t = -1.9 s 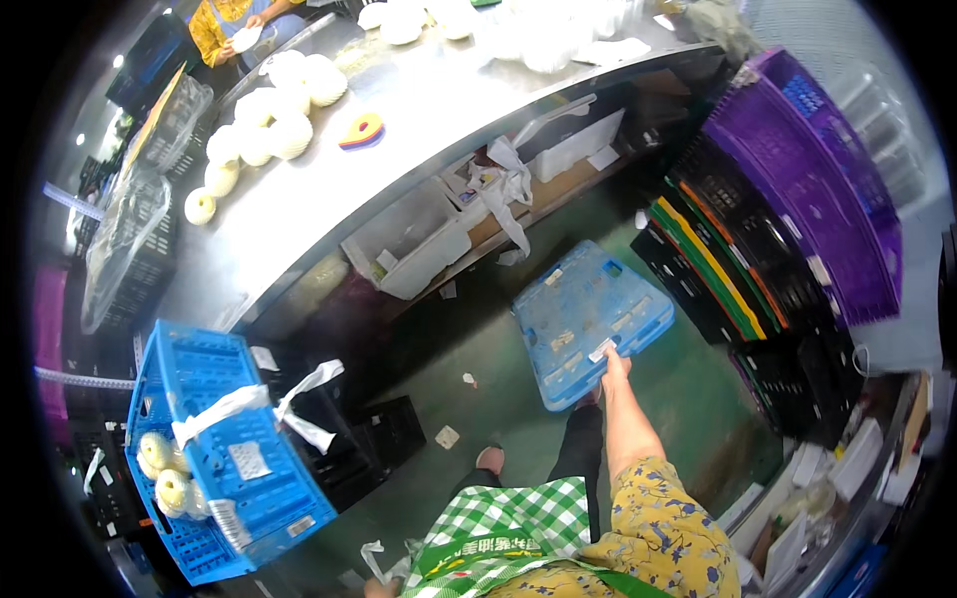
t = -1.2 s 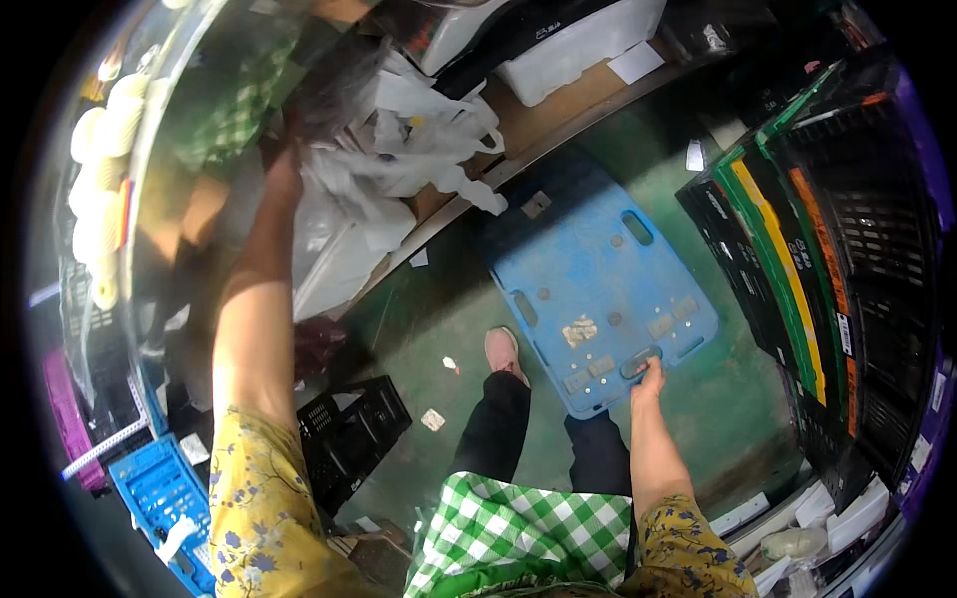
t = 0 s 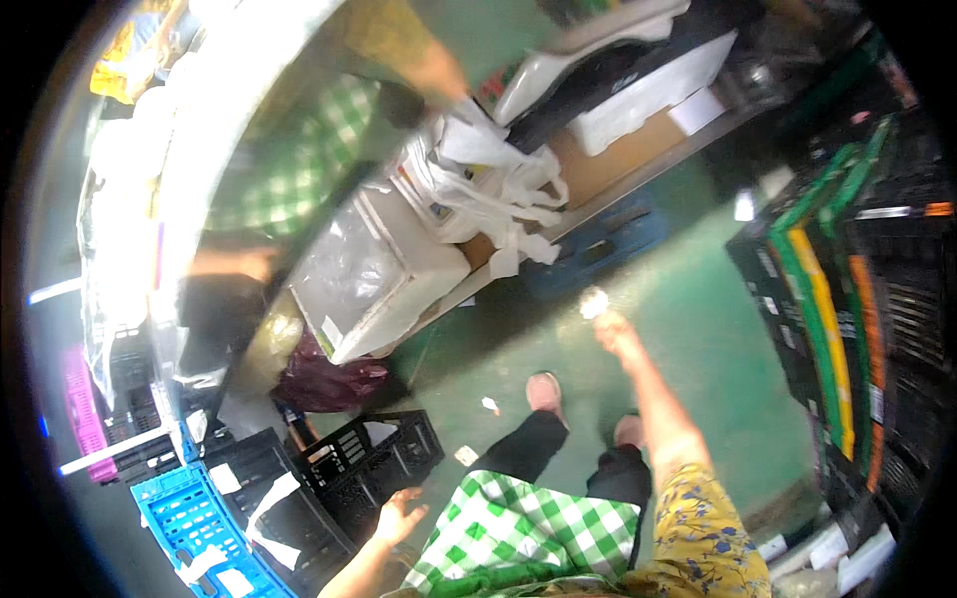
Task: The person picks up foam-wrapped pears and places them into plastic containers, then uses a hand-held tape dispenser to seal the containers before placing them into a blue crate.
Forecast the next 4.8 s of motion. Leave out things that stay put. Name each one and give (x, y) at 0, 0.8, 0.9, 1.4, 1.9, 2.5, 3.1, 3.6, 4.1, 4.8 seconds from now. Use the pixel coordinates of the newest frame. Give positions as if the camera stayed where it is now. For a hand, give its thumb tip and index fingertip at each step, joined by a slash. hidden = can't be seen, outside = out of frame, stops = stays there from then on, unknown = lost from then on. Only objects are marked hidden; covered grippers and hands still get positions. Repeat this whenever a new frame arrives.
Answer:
orange tape dispenser: (151, 259) (151, 259) (151, 259) (151, 259) (150, 279) (184, 239) (176, 387) (193, 402) (168, 406) (168, 406)
clear plastic clamshell container: hidden hidden hidden hidden hidden hidden (268, 112) (245, 112) (229, 113) (229, 113)
foam-wrapped pear: hidden (111, 151) (111, 151) (111, 151) (111, 151) (111, 151) (111, 151) (111, 151) (130, 141) (82, 249)
left hand: (426, 510)/(417, 492) (303, 533)/(294, 500) (299, 537)/(285, 506) (249, 466)/(233, 421) (170, 313)/(156, 266) (223, 261)/(183, 191) (199, 395)/(172, 364) (214, 417)/(193, 382) (132, 299)/(118, 270) (93, 257)/(115, 226)
right hand: (599, 331)/(597, 322) (662, 485)/(667, 453) (640, 487)/(646, 453) (577, 120)/outside outside unknown

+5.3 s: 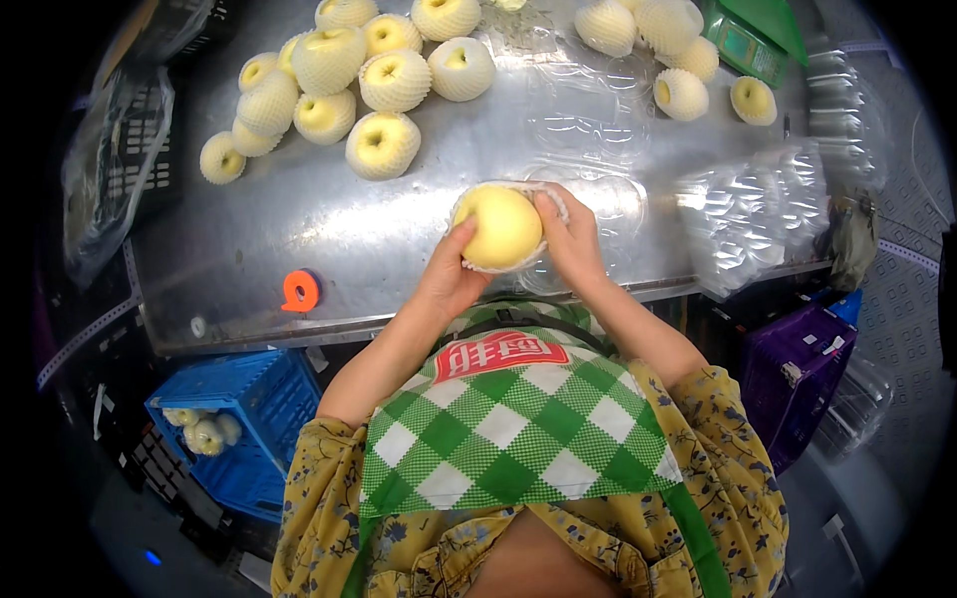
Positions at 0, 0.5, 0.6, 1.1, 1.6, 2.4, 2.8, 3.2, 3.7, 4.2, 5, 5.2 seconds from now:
foam-wrapped pear: (498, 227) (472, 238) (464, 241) (494, 258) (568, 207) (541, 206) (543, 200) (551, 203) stops
foam-wrapped pear: (329, 58) (329, 58) (329, 58) (329, 58) (329, 58) (329, 58) (332, 52) (333, 58) (494, 223) (546, 285) (515, 297) (519, 297)
left hand: (469, 211)/(494, 199) (447, 212)/(500, 207) (447, 214)/(495, 208) (481, 253)/(490, 219) (487, 223)/(487, 202) (384, 166)/(354, 138) (361, 56)/(296, 28) (351, 49)/(297, 21) (503, 272)/(438, 168) (497, 254)/(508, 246) (470, 265)/(528, 273) (471, 265)/(531, 273)
right hand: (530, 206)/(523, 185) (538, 238)/(533, 232) (537, 242)/(532, 232) (514, 294)/(515, 247) (553, 231)/(590, 169) (541, 232)/(545, 169) (548, 229)/(563, 156) (546, 206)/(568, 135) (502, 240)/(506, 166) (572, 304)/(549, 232) (573, 332)/(567, 296) (571, 320)/(569, 296)

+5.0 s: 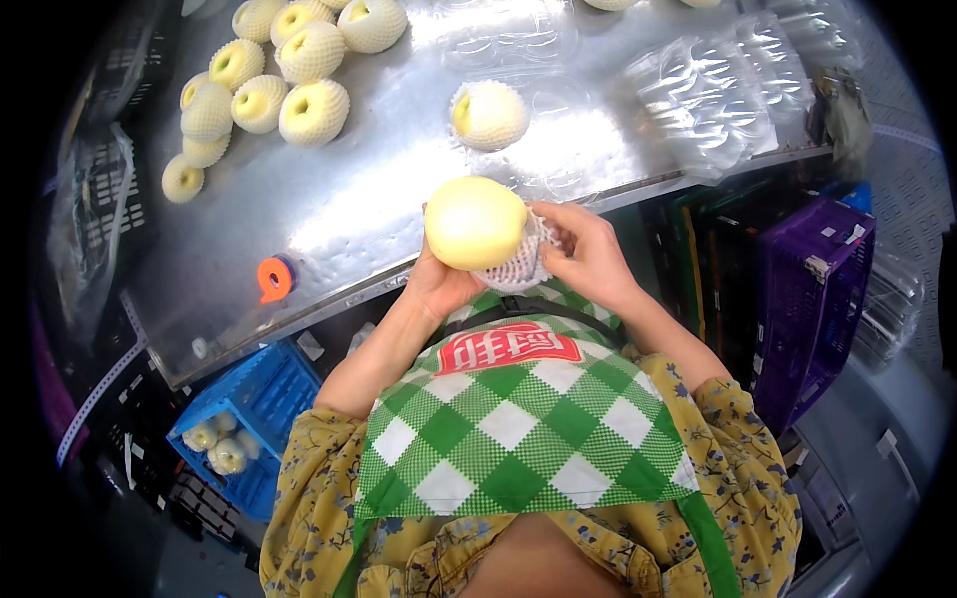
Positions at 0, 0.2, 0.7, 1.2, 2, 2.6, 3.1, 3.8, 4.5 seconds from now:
clear plastic clamshell container: (516, 82) (516, 82) (516, 82) (518, 83) (507, 84) (512, 95) (507, 64) stops
foam-wrapped pear: (477, 226) (482, 225) (501, 232) (515, 183) (507, 191) (507, 191) (507, 191) (500, 164) (471, 162)
foam-wrapped pear: (311, 52) (311, 52) (311, 52) (311, 52) (311, 52) (311, 52) (311, 52) (311, 52) (332, 48)
left hand: (421, 202)/(490, 199) (421, 201)/(492, 198) (502, 236)/(484, 190) (473, 189)/(452, 158) (439, 176)/(440, 136) (485, 164)/(515, 127) (473, 143)/(489, 88) (476, 136)/(479, 73) (353, 62)/(313, 28)
right hand: (549, 248)/(532, 210) (545, 236)/(537, 211) (523, 270)/(547, 186) (508, 210)/(541, 147) (567, 185)/(609, 147) (557, 45)/(564, 38) (532, 90)/(557, 44) (498, 194)/(512, 134) (517, 147)/(538, 74)

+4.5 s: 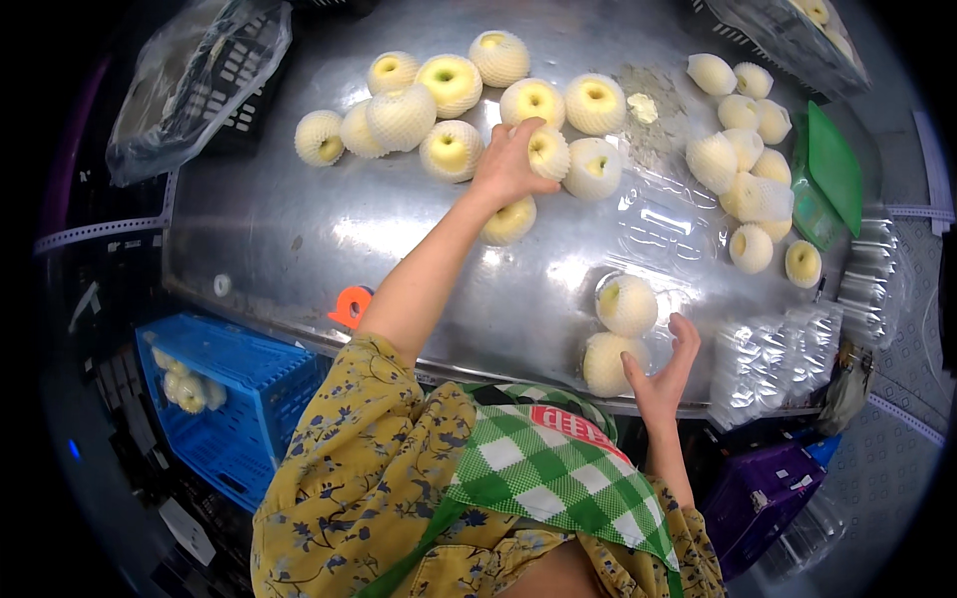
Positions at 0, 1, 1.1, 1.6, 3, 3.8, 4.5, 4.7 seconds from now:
foam-wrapped pear: (541, 154) (611, 308) (611, 312) (606, 345) (635, 389) (662, 385) (652, 370) (664, 363)
left hand: (551, 186)/(538, 121) (601, 319)/(596, 259) (601, 320)/(600, 267) (588, 315)/(604, 299) (632, 365)/(644, 341) (603, 399)/(641, 367) (600, 396)/(641, 366) (528, 248)/(521, 204)
right hand: (627, 356)/(675, 317) (614, 324)/(641, 280) (613, 328)/(642, 284) (641, 348)/(634, 314) (644, 407)/(654, 347) (648, 406)/(680, 368) (648, 390)/(654, 351) (669, 386)/(684, 351)

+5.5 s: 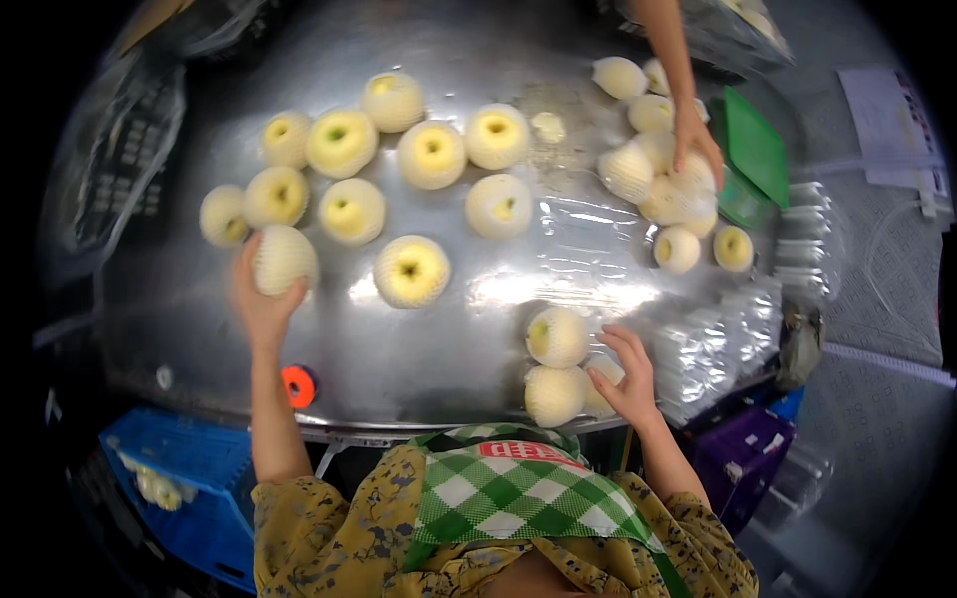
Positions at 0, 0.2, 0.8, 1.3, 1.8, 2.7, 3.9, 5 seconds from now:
foam-wrapped pear: (498, 206) (498, 206) (498, 206) (498, 206) (498, 205) (458, 268) (574, 405) (581, 435)
foam-wrapped pear: (283, 262) (309, 291) (328, 280) (323, 273) (318, 273) (300, 252) stops
foam-wrapped pear: (413, 271) (413, 271) (410, 271) (377, 290) stops
left hand: (301, 277)/(263, 236) (330, 308)/(291, 269) (349, 301)/(326, 257) (340, 294)/(319, 243) (354, 297)/(338, 252) (400, 317)/(371, 270) (590, 441)/(582, 367) (602, 444)/(581, 386)
right hand: (596, 372)/(603, 339) (542, 362)/(540, 329) (419, 289)/(421, 225) (372, 325)/(391, 251) (468, 223)/(504, 169) (480, 244)/(449, 232) (616, 402)/(598, 374) (601, 468)/(625, 437)

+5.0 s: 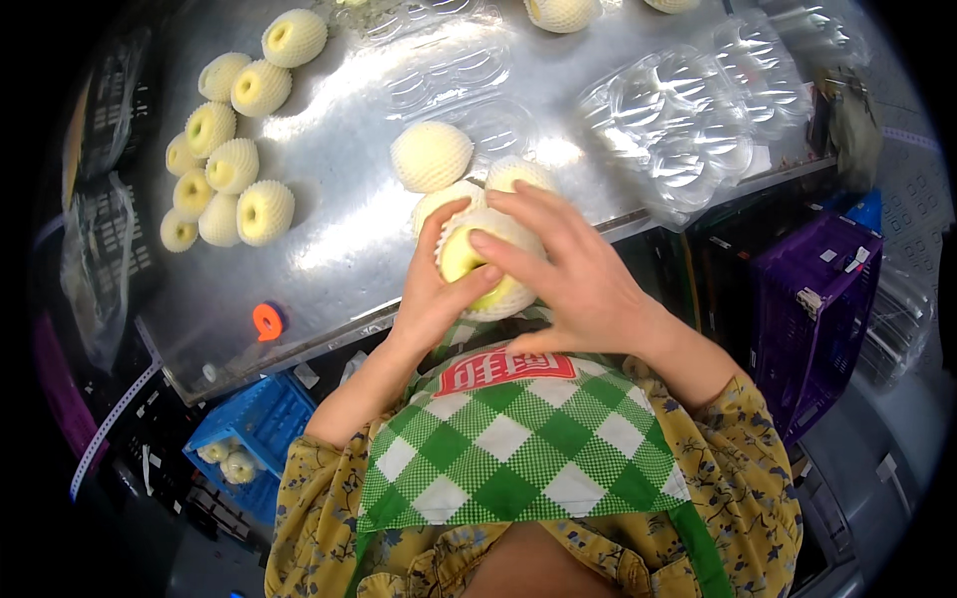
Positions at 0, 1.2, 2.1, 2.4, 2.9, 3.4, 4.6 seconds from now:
clear plastic clamshell container: (461, 112) (461, 112) (464, 123) (444, 157) (417, 145) (403, 146) (388, 149)
foam-wrapped pear: (432, 155) (456, 161) (449, 170) (400, 162) (373, 151) (357, 160) (345, 180)
foam-wrapped pear: (444, 209) (444, 209) (444, 209) (426, 204) (408, 184) (419, 190) (408, 188)
foam-wrapped pear: (522, 179) (522, 179) (522, 179) (489, 159) (450, 123) (452, 120) (425, 114)
foam-wrapped pear: (487, 263) (512, 138) (521, 148) (454, 113) (405, 99) (392, 99) (358, 113)
left hand: (507, 266)/(468, 198) (464, 182)/(463, 137) (336, 66)/(389, 66) (403, 120)/(391, 74) (416, 160)/(406, 82) (448, 176)/(454, 101) (355, 161)/(343, 118)
right hand: (513, 305)/(481, 240) (488, 149)/(499, 105) (560, 203)/(568, 197) (532, 139)/(537, 139) (516, 130)/(512, 115) (483, 173)/(469, 173) (434, 169)/(439, 171)

